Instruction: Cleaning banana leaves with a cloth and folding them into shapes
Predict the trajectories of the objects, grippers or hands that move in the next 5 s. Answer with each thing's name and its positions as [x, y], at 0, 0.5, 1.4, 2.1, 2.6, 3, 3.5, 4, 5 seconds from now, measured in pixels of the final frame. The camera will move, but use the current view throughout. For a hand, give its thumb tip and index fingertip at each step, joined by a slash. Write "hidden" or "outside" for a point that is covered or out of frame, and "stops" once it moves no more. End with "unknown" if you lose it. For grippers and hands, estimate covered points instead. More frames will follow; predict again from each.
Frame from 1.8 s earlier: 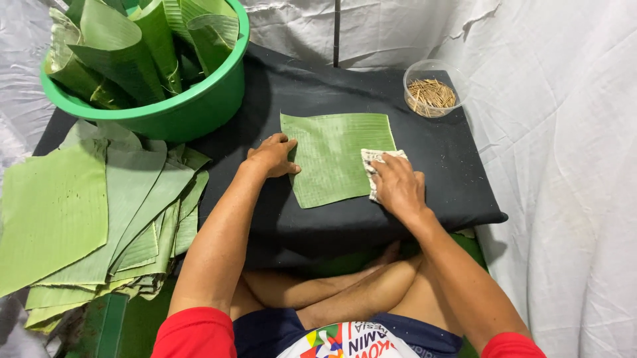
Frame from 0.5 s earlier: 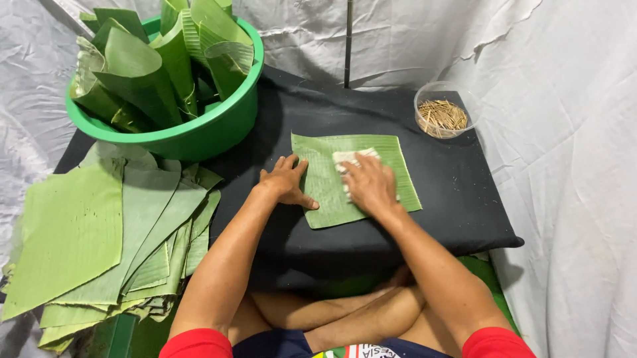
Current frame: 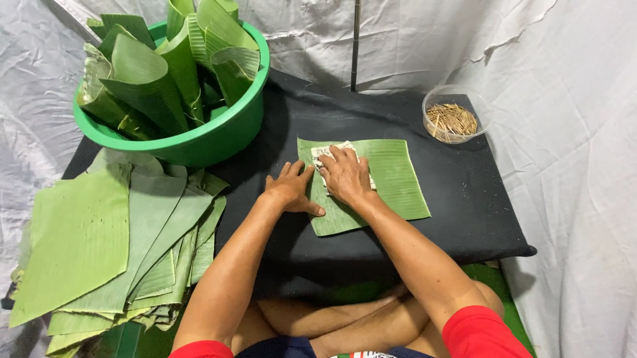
square banana leaf piece: [361, 185] [359, 185] [359, 161] [353, 179] stops
white checkered cloth: [340, 167] [430, 166] [441, 173] [441, 173] [441, 171] [339, 192] [370, 183] [414, 184] [398, 170]
left hand: [325, 214]/[311, 168] [317, 210]/[309, 169] [308, 127]/[308, 125] [315, 220]/[322, 214] [310, 216]/[311, 187] [309, 224]/[306, 183] stops
right hand: [323, 171]/[320, 159] [419, 169]/[419, 157] [392, 121]/[385, 117] [401, 206]/[398, 197] [442, 173]/[443, 165] [344, 196]/[342, 187] [355, 193]/[358, 176] [400, 180]/[402, 169] [384, 171]/[387, 158]

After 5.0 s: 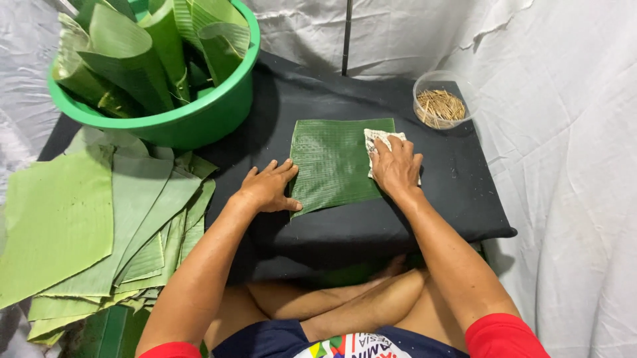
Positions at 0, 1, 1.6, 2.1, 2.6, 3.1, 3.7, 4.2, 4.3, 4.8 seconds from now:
white checkered cloth: [388, 154] [390, 136] [336, 133] [382, 125] [337, 153] [377, 151] [369, 168] [343, 180] [334, 189] [405, 175]
right hand: [374, 155]/[377, 142] [375, 135]/[379, 125] [325, 134]/[326, 124] [369, 124]/[373, 113] [329, 153]/[329, 142] [368, 148]/[370, 140] [357, 170]/[359, 157] [334, 177]/[334, 166] [317, 191]/[320, 176] [388, 177]/[393, 163]

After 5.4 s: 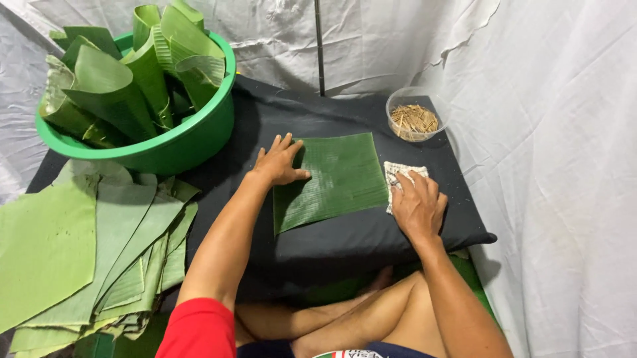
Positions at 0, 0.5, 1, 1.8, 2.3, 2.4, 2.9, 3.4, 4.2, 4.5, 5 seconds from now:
square banana leaf piece: [330, 179] [328, 183] [316, 186] [314, 194] [321, 200] [324, 193] [322, 188] [319, 181] [313, 181] [315, 183] [318, 183]
white checkered cloth: [407, 186] [409, 186] [405, 201] [405, 201] [405, 201] [405, 201] [392, 194] [394, 182] [352, 182] [359, 183] [306, 182]
left hand: [309, 174]/[300, 142] [302, 157]/[297, 143] [270, 166]/[267, 159] [261, 188]/[245, 188] [262, 195]/[241, 174] [264, 205]/[246, 178] [274, 204]/[269, 199] [270, 200]/[250, 175] [278, 215]/[271, 190] stops
right hand: [394, 189]/[399, 177] [394, 190]/[399, 178] [346, 219]/[357, 200] [356, 208]/[350, 195] [370, 191]/[360, 186] [369, 172]/[361, 165] [384, 184]/[391, 159] [394, 177]/[397, 167] [337, 191]/[349, 170] [351, 185]/[355, 170] [294, 185]/[297, 169]

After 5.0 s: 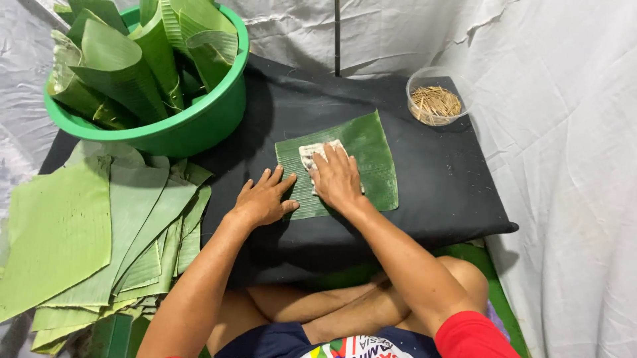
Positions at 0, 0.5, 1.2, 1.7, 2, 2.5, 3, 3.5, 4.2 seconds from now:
square banana leaf piece: [338, 169] [338, 172] [341, 173] [339, 175] [338, 171] [343, 172] [348, 169] [334, 100] [338, 165]
white checkered cloth: [327, 167] [381, 152] [325, 150] [382, 136] [421, 155] [427, 164] [427, 164] [427, 164] [425, 159]
left hand: [297, 203]/[293, 176] [297, 205]/[295, 177] [295, 205]/[294, 177] [297, 204]/[295, 177] [291, 186]/[289, 171] [294, 164]/[290, 131] [292, 151]/[291, 137] [274, 132]/[275, 146] [291, 194]/[290, 191]
right hand: [312, 170]/[316, 154] [367, 153]/[374, 140] [313, 156]/[314, 141] [371, 134]/[373, 123] [413, 157]/[416, 144] [368, 135]/[358, 114] [370, 115]/[371, 112] [396, 124]/[397, 134] [419, 172]/[420, 158]

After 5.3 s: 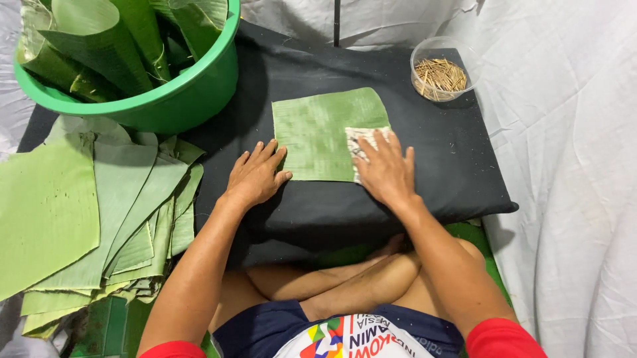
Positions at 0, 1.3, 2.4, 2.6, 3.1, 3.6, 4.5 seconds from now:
square banana leaf piece: [333, 137] [329, 136] [333, 138] [336, 136] [341, 138] [359, 142] [340, 162]
white checkered cloth: [370, 152] [376, 129] [365, 103] [396, 110] [441, 141] [450, 144] [446, 143]
left hand: [288, 172]/[282, 148] [288, 172]/[282, 148] [288, 172]/[283, 147] [287, 172]/[281, 148] [300, 141]/[283, 124] [305, 132]/[288, 127] [273, 150]/[261, 131]
right hand: [359, 160]/[362, 142] [365, 134]/[367, 121] [355, 104]/[357, 91] [385, 112]/[388, 99] [422, 142]/[426, 127] [428, 146]/[433, 130] [388, 134]/[384, 129]

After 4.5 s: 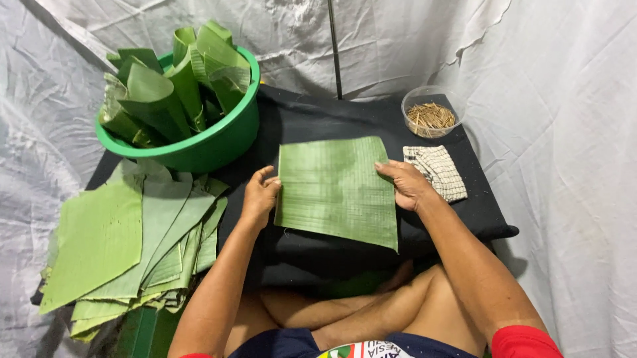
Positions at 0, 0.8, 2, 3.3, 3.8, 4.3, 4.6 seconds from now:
square banana leaf piece: [336, 192] [341, 189] [343, 200] [332, 199] [339, 205] stops
left hand: [279, 183]/[270, 168] [333, 191]/[326, 177] [327, 180]/[325, 157] [328, 182]/[327, 170] [310, 185]/[317, 177] [305, 195]/[315, 181] [297, 193]/[308, 177]
right hand: [376, 166]/[374, 163] [378, 181]/[365, 151] [387, 195]/[375, 168] [361, 180]/[363, 182] [368, 179]/[374, 169] [356, 195]/[364, 178] [363, 192]/[365, 185]

